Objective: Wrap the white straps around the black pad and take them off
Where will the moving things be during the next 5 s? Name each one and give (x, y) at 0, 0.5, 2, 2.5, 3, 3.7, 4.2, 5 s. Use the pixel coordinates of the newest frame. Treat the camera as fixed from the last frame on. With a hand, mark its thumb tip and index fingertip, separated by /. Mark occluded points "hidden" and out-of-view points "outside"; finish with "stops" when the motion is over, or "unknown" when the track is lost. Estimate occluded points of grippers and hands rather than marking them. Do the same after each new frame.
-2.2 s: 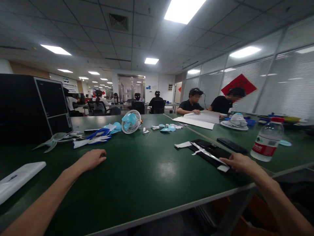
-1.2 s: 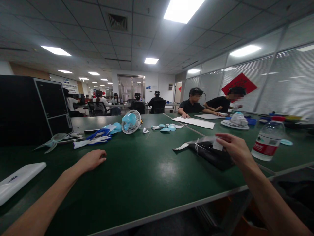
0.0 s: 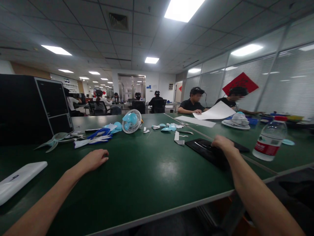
black pad: (210, 151) (211, 141) (137, 166) (134, 165) (131, 164) stops
white straps joined by a silver strip: (179, 136) (179, 136) (180, 133) (187, 124) (149, 123) (135, 154) (135, 168) (135, 168)
left hand: (107, 159)/(108, 156) (108, 158)/(109, 156) (125, 163)/(123, 151) (125, 162)/(124, 152) (121, 147)/(121, 143) (120, 157)/(118, 160) (120, 171)/(114, 175) (123, 170)/(130, 167)
right hand: (212, 145)/(213, 144) (218, 134)/(219, 134) (177, 141)/(178, 140) (194, 125)/(196, 126) (169, 130)/(167, 129) (155, 151)/(155, 153) (155, 162)/(154, 163) (154, 164)/(153, 163)

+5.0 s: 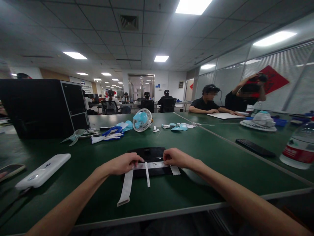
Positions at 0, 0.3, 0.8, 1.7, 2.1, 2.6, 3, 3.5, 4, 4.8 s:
left hand: (136, 166)/(142, 164) (135, 167)/(149, 166) (137, 167)/(147, 168) (135, 167)/(148, 167) (135, 167)/(148, 167) (134, 168)/(148, 167) (135, 168)/(149, 167) (135, 167)/(145, 168) (132, 158)/(137, 156) (111, 150)/(112, 148)
right hand: (166, 163)/(165, 162) (161, 166)/(158, 167) (149, 179)/(146, 178) (151, 180)/(150, 181) (150, 186)/(150, 186) (148, 184)/(145, 177) (150, 184)/(146, 179) (163, 160)/(163, 166) (165, 154)/(164, 156) (148, 153)/(146, 150)

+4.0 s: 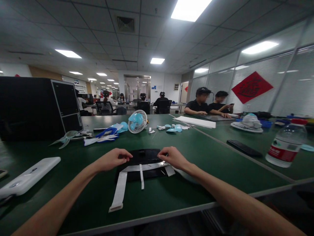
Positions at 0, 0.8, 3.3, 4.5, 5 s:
black pad: (143, 163) (142, 165) (220, 155) (219, 156) (199, 149)
left hand: (126, 160)/(132, 158) (105, 152)/(106, 151) (107, 155)/(108, 152) (108, 154)/(110, 152) (109, 154)/(111, 152)
right hand: (159, 156)/(158, 158) (143, 155)/(141, 152) (234, 144)/(238, 146) (216, 147)/(219, 149) (196, 141)/(197, 143)

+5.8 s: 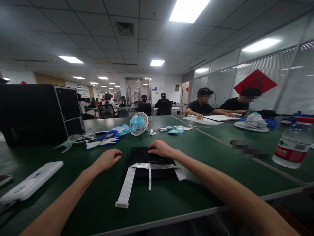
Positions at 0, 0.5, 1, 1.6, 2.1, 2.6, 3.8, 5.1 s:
black pad: (152, 162) (148, 165) (201, 144) (213, 148) (217, 151) (217, 151) (209, 150) (143, 174)
white straps joined by a silver strip: (150, 167) (150, 167) (150, 167) (150, 167) hidden hidden (176, 138) (176, 138)
left hand: (121, 156)/(122, 155) (122, 156)/(123, 154) (120, 155)/(120, 154) (118, 157)/(118, 155) (118, 158)/(118, 156) (118, 157)/(118, 155) (119, 157)/(119, 155) (131, 170)/(131, 157)
right hand: (149, 152)/(149, 151) (145, 154)/(144, 152) (200, 138)/(202, 139) (199, 141)/(199, 141) unknown

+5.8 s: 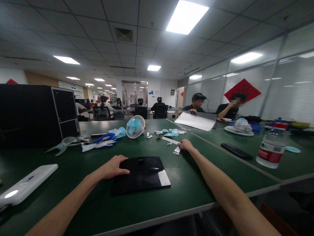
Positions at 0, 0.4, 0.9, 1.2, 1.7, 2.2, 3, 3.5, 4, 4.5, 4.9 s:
white straps joined by a silver strip: (171, 141) (175, 136) (171, 130) (165, 143) (149, 163) (136, 146) (137, 157) (137, 175) stops
left hand: (128, 172)/(128, 159) (129, 172)/(128, 159) (127, 166)/(127, 157) (118, 144)/(120, 145) (135, 153)/(135, 157) (119, 147)/(118, 148) (122, 161)/(122, 162) (124, 177)/(118, 181) (125, 179)/(118, 184) (124, 180)/(123, 179) (125, 180)/(138, 177)
right hand: (178, 144)/(180, 145) (182, 139)/(182, 139) (175, 129)/(175, 130) (166, 131)/(167, 130) (141, 156)/(142, 154) (156, 139)/(152, 146) (156, 155)/(158, 155) (156, 172)/(156, 172) (157, 173)/(157, 173) (156, 175)/(157, 173) (155, 174)/(155, 174)

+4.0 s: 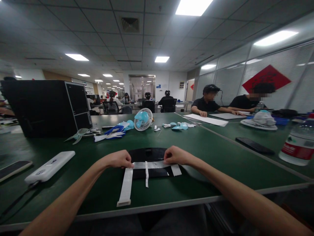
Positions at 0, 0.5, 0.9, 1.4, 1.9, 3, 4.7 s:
black pad: (148, 162) (148, 162) (148, 162) (148, 162) (148, 162) (161, 152) (234, 154)
white straps joined by a silver strip: (146, 165) (146, 165) (147, 166) (146, 166) (146, 166) (158, 150) (224, 148)
left hand: (134, 166)/(128, 170) (134, 167)/(133, 166) (135, 167)/(147, 165) (135, 166)/(147, 166) (134, 167)/(147, 165) (124, 146)/(125, 144) (128, 151)/(128, 150)
right hand: (165, 162)/(166, 163) (165, 164)/(166, 163) (164, 163)/(164, 164) (151, 172)/(145, 173) (152, 187)/(145, 181) (163, 142)/(162, 141) (244, 154)/(247, 156)

